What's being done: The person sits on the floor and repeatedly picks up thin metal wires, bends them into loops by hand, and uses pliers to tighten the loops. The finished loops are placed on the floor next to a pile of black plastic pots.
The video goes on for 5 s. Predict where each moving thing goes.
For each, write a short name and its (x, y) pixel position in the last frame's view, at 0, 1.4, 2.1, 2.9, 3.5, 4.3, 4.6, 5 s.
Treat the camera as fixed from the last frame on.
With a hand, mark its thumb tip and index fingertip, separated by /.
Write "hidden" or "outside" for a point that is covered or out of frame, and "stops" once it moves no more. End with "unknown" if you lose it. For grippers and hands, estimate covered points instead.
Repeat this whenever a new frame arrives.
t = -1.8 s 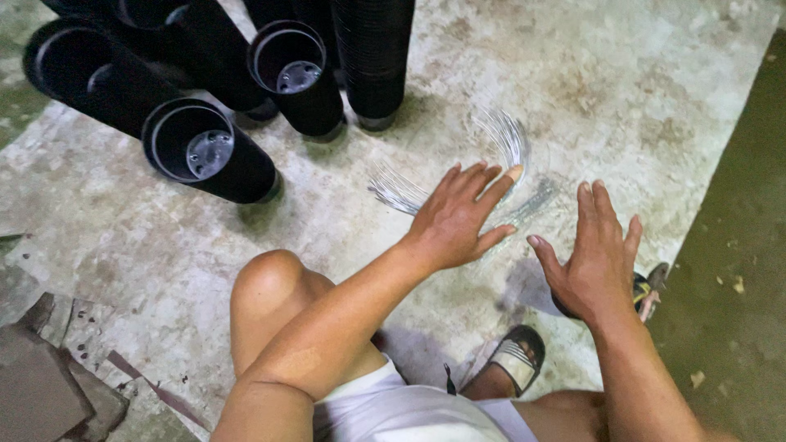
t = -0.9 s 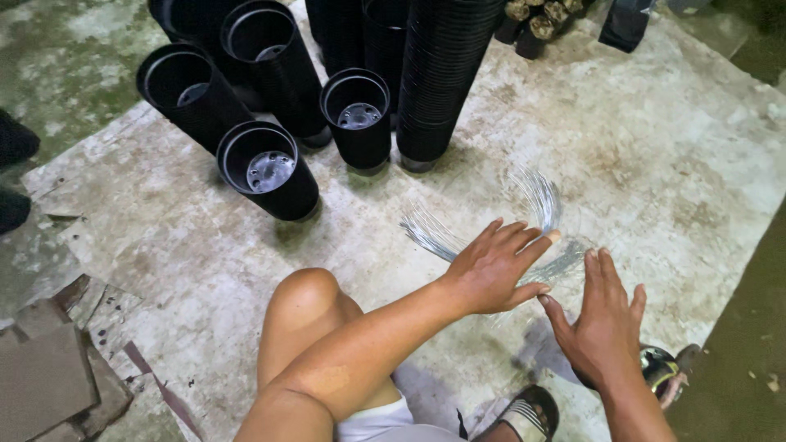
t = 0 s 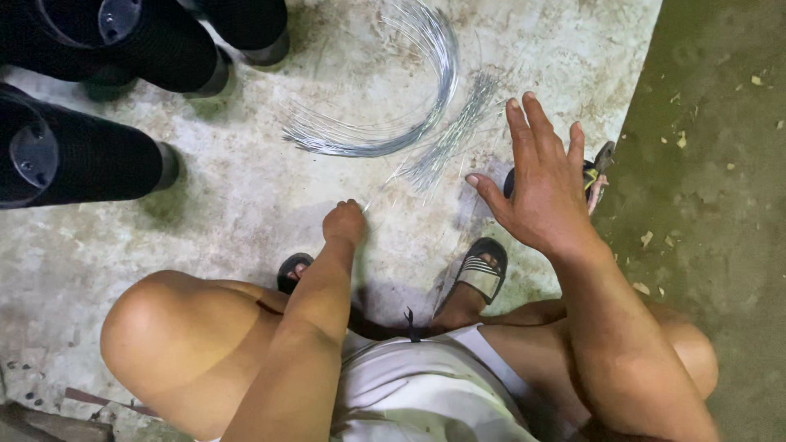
thin metal wire: (373, 196) (327, 252) (295, 226) (229, 199) (245, 194) stops
left hand: (354, 216)/(352, 212) (321, 267)/(310, 275) (220, 245)/(225, 265) (221, 248)/(181, 248) (356, 140)/(356, 131) (401, 145)/(401, 147) stops
right hand: (474, 181)/(516, 105) (335, 264)/(338, 263) (380, 221)/(374, 215) (426, 226)/(428, 225) (418, 236)/(420, 235) (414, 241)/(417, 239) (425, 222)/(425, 220) (439, 177)/(433, 174)

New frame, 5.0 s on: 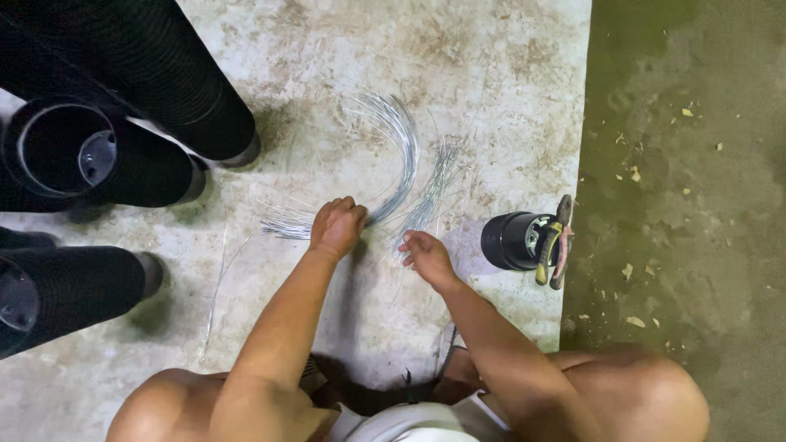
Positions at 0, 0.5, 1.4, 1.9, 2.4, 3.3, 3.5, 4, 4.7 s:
long thin metal wire: (366, 221) (370, 246) (358, 215) (356, 226) (379, 244) (403, 270) (401, 275) (379, 272) (398, 263)
left hand: (363, 217)/(362, 218) (333, 263)/(339, 261) (327, 212)/(337, 190) (296, 210)/(311, 196) (366, 248)/(373, 229) (401, 265)/(409, 263) (403, 266)/(411, 264) (381, 247)/(396, 241) (399, 260)/(406, 250)
right hand: (408, 238)/(403, 235) (444, 210)/(443, 198) (426, 265)/(418, 244) (424, 273)/(416, 249) (395, 275)/(402, 242) (415, 251)/(421, 231) (414, 259)/(421, 235) (409, 257)/(408, 237) (409, 248)/(411, 233)

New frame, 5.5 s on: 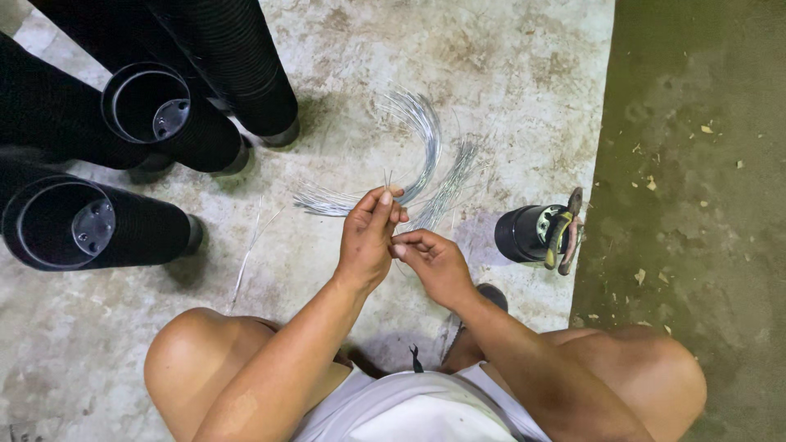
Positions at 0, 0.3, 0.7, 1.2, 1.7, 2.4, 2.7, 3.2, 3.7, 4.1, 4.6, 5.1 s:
long thin metal wire: (393, 231) (392, 236) (377, 228) (379, 229) (381, 224) (371, 214) (359, 219) (365, 216) (407, 246) (408, 245) (379, 181) (377, 194)
left hand: (388, 196)/(402, 193) (385, 195)/(398, 194) (325, 170)/(338, 171) (253, 189)/(269, 192) (266, 189)/(277, 180) (436, 243)/(431, 234) (428, 240)/(430, 237) (426, 239)/(427, 237) (425, 245)/(421, 245) (425, 249)/(418, 259) (425, 250)/(424, 264) (426, 262)/(424, 266)
right hand: (401, 251)/(396, 244) (403, 249)/(399, 250) (422, 254)/(425, 250) (462, 254)/(466, 247) (466, 241)/(467, 236) (440, 237)/(440, 236) (437, 245)/(436, 245) (437, 245)/(435, 248) (435, 252)/(433, 250) (437, 255)/(437, 253) (440, 267)/(439, 249) (441, 260)/(438, 263)

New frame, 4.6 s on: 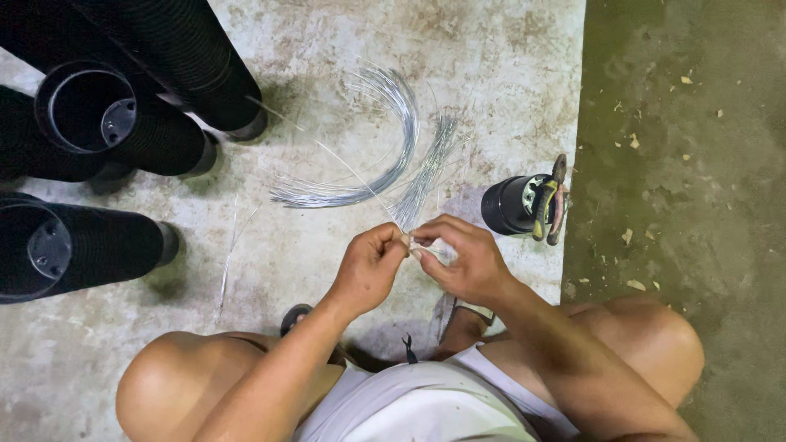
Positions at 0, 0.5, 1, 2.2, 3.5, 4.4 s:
long thin metal wire: (350, 172) (349, 186) (392, 222) (384, 205) (434, 218) (353, 140)
left hand: (406, 239)/(407, 254) (408, 254)/(407, 257) (410, 247)/(409, 261) (413, 246)/(412, 260) (408, 236)/(416, 230) (348, 197)/(362, 195)
right hand: (423, 257)/(420, 238) (425, 248)/(422, 252) (427, 256)/(423, 245) (421, 249)/(421, 250) (511, 162)/(524, 180) (392, 210)/(382, 201)

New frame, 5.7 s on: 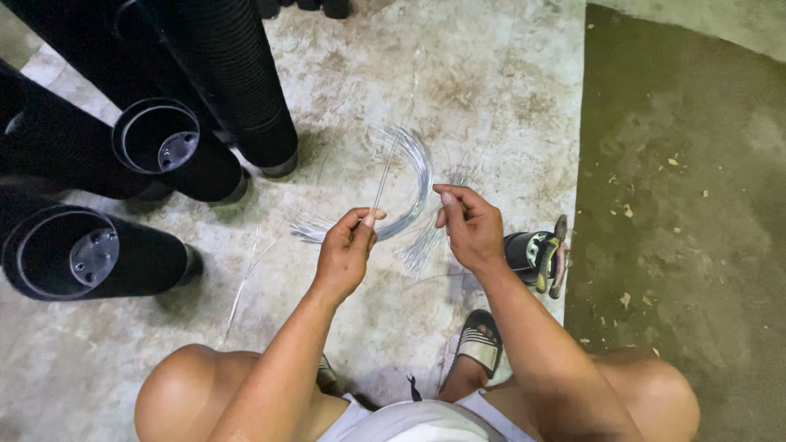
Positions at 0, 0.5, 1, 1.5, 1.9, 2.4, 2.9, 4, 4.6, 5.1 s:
long thin metal wire: (388, 166) (444, 188) (466, 213) (468, 217) (468, 222) (462, 210) (393, 199) (414, 187) (484, 222) (473, 231)
short straight metal wire: (440, 203) (454, 196) (466, 216) (468, 220) (468, 225) (459, 215) (392, 205) (408, 204) (473, 230) (464, 235)
left hand: (372, 219)/(385, 219) (400, 247)/(410, 253) (421, 258)/(433, 258) (427, 258)/(430, 265) (430, 262)/(434, 262) (427, 264)/(441, 276) (384, 220)/(396, 226) (397, 237)/(408, 250) (413, 278)/(420, 280) (392, 266)/(399, 261)
right hand: (445, 200)/(435, 192) (483, 178)/(465, 174) (498, 186)/(489, 193) (502, 188)/(491, 194) (488, 198)/(486, 198) (456, 216)/(453, 219) (406, 301)/(414, 282) (427, 258)/(422, 244) (531, 197)/(523, 196) (534, 211)/(531, 212)

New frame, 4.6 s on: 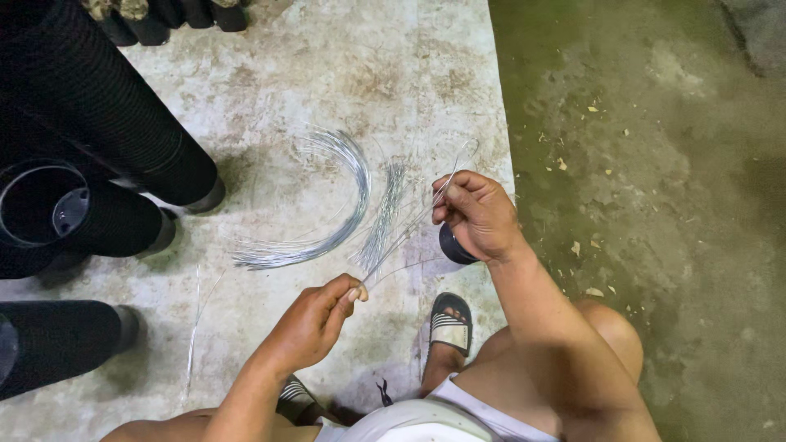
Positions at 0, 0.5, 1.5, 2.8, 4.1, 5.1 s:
long thin metal wire: (411, 225) (403, 235) (336, 278) (353, 269) (356, 288) (359, 298)
short straight metal wire: (403, 235) (394, 241) (313, 294) (349, 270) (352, 289) (355, 300)
left hand: (352, 298)/(360, 297) (327, 291)/(334, 284) (359, 265)/(360, 251) (360, 270)/(363, 269) (368, 291)/(370, 287) (365, 309)/(368, 303)
right hand: (453, 190)/(445, 189) (458, 202)/(456, 203) (376, 253)/(378, 259) (385, 259)/(383, 259) (383, 284)/(377, 283) (387, 290)/(386, 288)

